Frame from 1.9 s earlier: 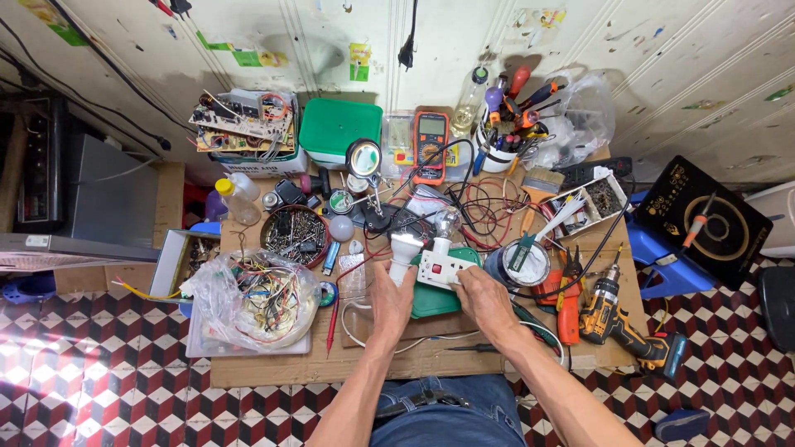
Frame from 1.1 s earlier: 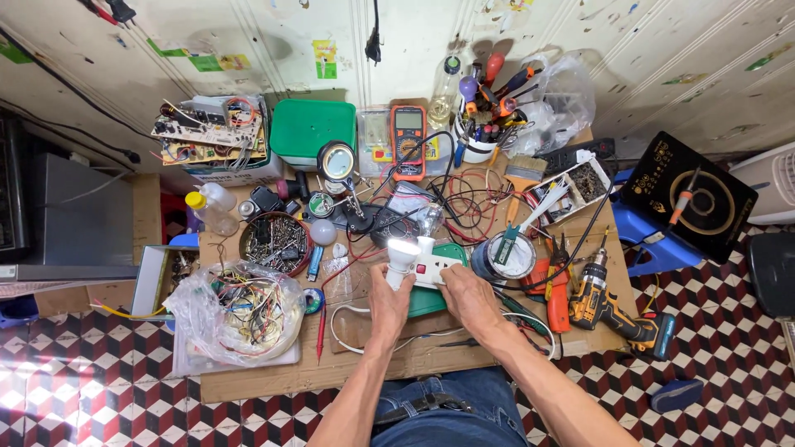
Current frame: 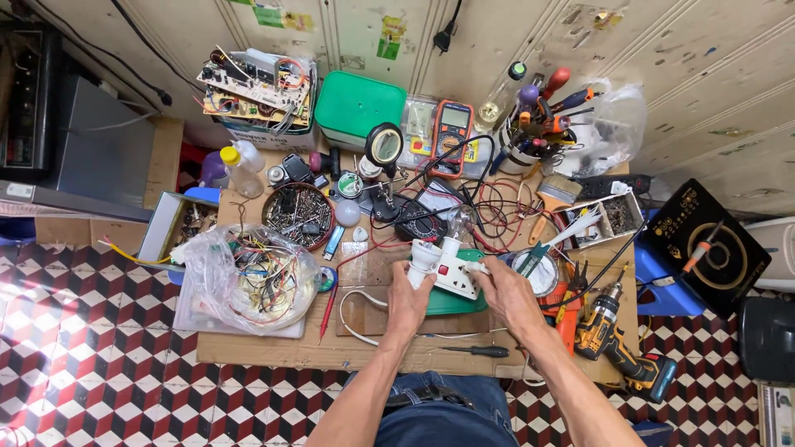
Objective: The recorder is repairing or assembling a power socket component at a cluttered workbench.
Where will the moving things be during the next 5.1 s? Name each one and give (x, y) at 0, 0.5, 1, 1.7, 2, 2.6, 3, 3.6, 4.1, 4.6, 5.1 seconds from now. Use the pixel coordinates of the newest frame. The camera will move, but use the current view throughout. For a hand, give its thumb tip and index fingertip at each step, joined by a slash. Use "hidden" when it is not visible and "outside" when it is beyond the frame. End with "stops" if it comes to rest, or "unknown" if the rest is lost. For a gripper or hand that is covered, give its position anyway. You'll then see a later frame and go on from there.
white lamp with holder and cord: (421, 261) (423, 260) (424, 261) (423, 260) (423, 258) (423, 258) (423, 259) (418, 263) (410, 261) (439, 257) (440, 259)

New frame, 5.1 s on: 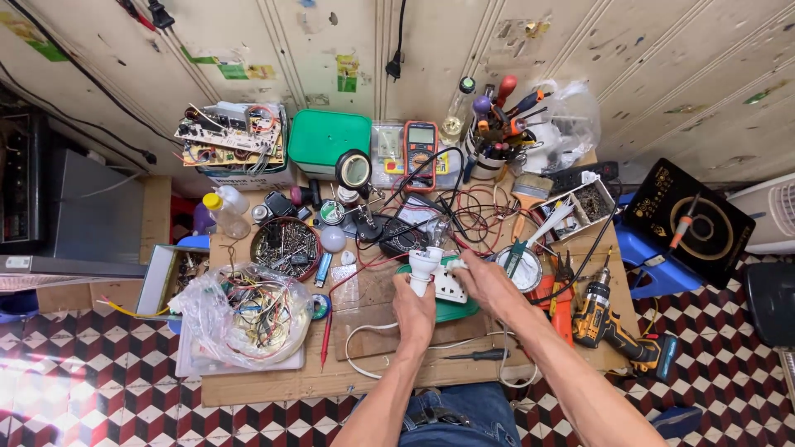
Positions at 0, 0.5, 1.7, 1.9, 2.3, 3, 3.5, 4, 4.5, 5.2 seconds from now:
white lamp with holder and cord: (422, 268) (349, 273) (97, 194) (33, 226) (322, 235) outside (285, 106) (312, 120) (318, 141) (330, 123)
left hand: (432, 283)/(412, 277) (363, 290)/(352, 283) (99, 207)/(138, 186) (49, 224)/(89, 224) (372, 228)/(386, 227) (107, 56)/(89, 26) (304, 108)/(282, 85) (324, 116)/(310, 98) (326, 139)/(314, 124) (327, 140)/(312, 119)
right hand: (457, 270)/(464, 265) (461, 332)/(456, 309) (437, 362)/(436, 356) (470, 336)/(469, 333) (415, 274)/(418, 266) (520, 106)/(522, 127) (409, 99)/(410, 107) (441, 191)/(445, 188) (458, 243)/(453, 241) (476, 259)/(472, 259)

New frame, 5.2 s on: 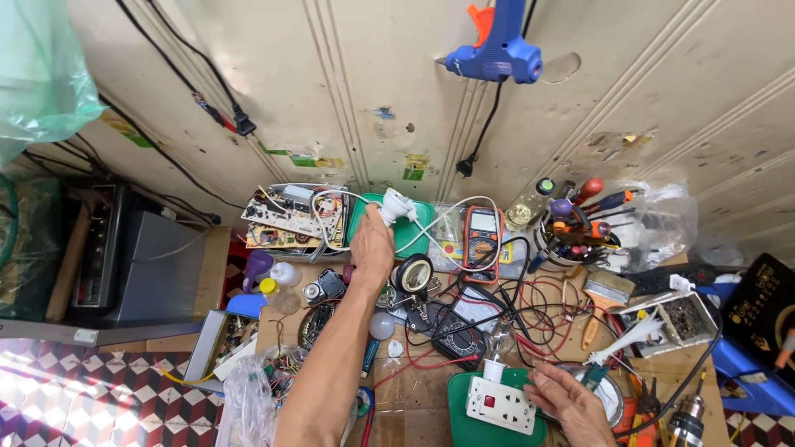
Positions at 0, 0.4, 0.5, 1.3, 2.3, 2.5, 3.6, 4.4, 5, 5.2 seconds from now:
white socket box with clear bulb: (501, 405) (501, 405) (501, 405) (501, 405) (471, 388) (487, 384) (498, 392) (492, 391) (459, 392) (456, 367)
black power strip: (668, 277) (668, 277) (668, 277) (668, 277) (666, 271) (648, 274) (649, 280) (675, 265) stops
left hand: (391, 230)/(378, 210) (408, 231)/(383, 194) (408, 229)/(384, 194) (477, 444)/(472, 432) (469, 393)/(462, 397) (488, 392)/(472, 400) (501, 393)/(460, 403) (494, 379)/(468, 389) (454, 378)/(437, 365) (557, 356)/(543, 334)
right hand: (543, 378)/(537, 372) (591, 422)/(584, 413) (601, 433)/(593, 422) (537, 444)/(545, 416) (690, 272)/(690, 269) (662, 279)/(673, 280) (662, 275)/(673, 271) (732, 378)/(709, 385) (785, 336)/(755, 339) (750, 273)/(731, 277)

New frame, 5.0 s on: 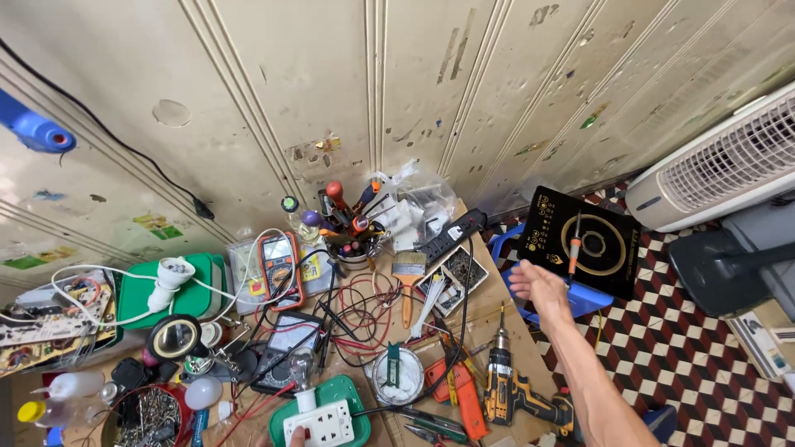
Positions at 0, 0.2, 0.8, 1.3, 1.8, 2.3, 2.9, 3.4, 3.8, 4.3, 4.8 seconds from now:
white socket box with clear bulb: (318, 426) (312, 388) stops
clear plastic bag of white socket parts: (414, 209) (414, 209) (414, 198) (421, 198) (445, 176) (584, 203) (621, 255) stops
black power strip: (451, 236) (451, 236) (451, 236) (451, 236) (451, 236) (451, 236) (451, 236) (466, 223) (454, 220) (436, 205) (394, 231)
left hand: (308, 416)/(293, 409) (358, 363)/(343, 349) (418, 346)/(400, 335) (411, 311)/(393, 302) (410, 279)/(397, 273) (462, 288)/(455, 278) (475, 234)/(476, 229) (460, 241)/(450, 223) (451, 238)/(439, 222) (438, 225)/(421, 212) (410, 246)/(391, 250)
right hand: (523, 263)/(513, 271) (491, 220)/(487, 226) (404, 207)/(416, 186) (445, 191)/(439, 180) (478, 167)/(471, 153) (619, 206)/(620, 193) (649, 250)/(650, 252) (575, 238)/(581, 231) (502, 250)/(509, 237) (480, 206)/(477, 198) (439, 200)/(434, 182)

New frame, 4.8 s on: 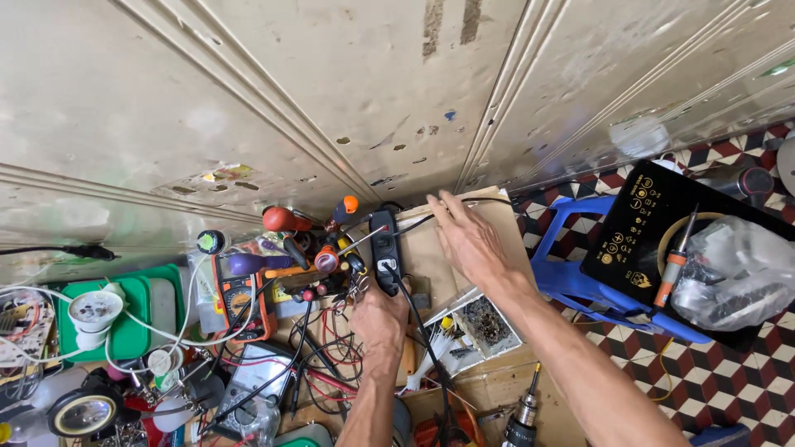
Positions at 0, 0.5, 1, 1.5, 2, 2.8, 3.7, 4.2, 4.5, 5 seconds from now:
black power strip: (386, 252) (397, 254) (409, 263) (416, 262) (415, 269) outside stops
paintbrush with orange handle: (415, 304) (421, 318) (415, 330) (410, 341) (374, 382) (355, 430) (355, 430) (355, 430) hidden hidden
left hand: (403, 282)/(379, 285) (414, 280)/(386, 290) (402, 286)/(392, 274) (408, 317)/(386, 299) (415, 325)/(389, 302) outside outside outside outside outside
right hand: (441, 230)/(436, 201) (441, 299)/(439, 302) (458, 285)/(452, 275) (428, 245)/(437, 261) (422, 276)/(436, 256) outside outside outside outside outside

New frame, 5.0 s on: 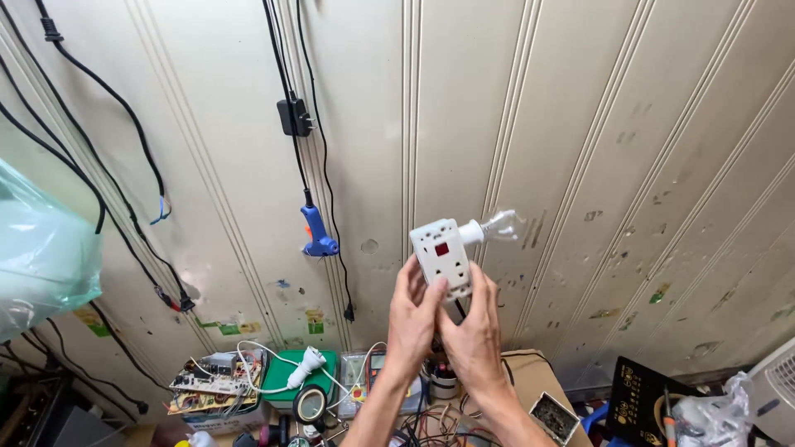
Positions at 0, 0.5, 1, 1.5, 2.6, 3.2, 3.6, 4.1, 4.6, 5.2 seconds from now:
white socket box with clear bulb: (442, 258) (435, 192) (441, 180) (434, 196) (433, 232) (435, 361) (425, 378) (390, 392) (375, 393) (414, 270)
left hand: (443, 284)/(425, 255) (430, 207)/(415, 182) (431, 194)/(418, 177) (427, 212)/(414, 201) (430, 246)/(415, 232) (439, 397)/(420, 364) (428, 416)/(412, 380) (397, 409)/(400, 396) (388, 405)/(384, 391) (428, 282)/(416, 267)
right hand: (434, 304)/(476, 265) (439, 238)/(460, 196) (444, 225)/(461, 188) (454, 233)/(454, 199) (446, 270)/(452, 230) (456, 403)/(455, 356) (449, 430)/(446, 375) outside/(441, 392) (517, 430)/(502, 400) (518, 362)/(521, 362)

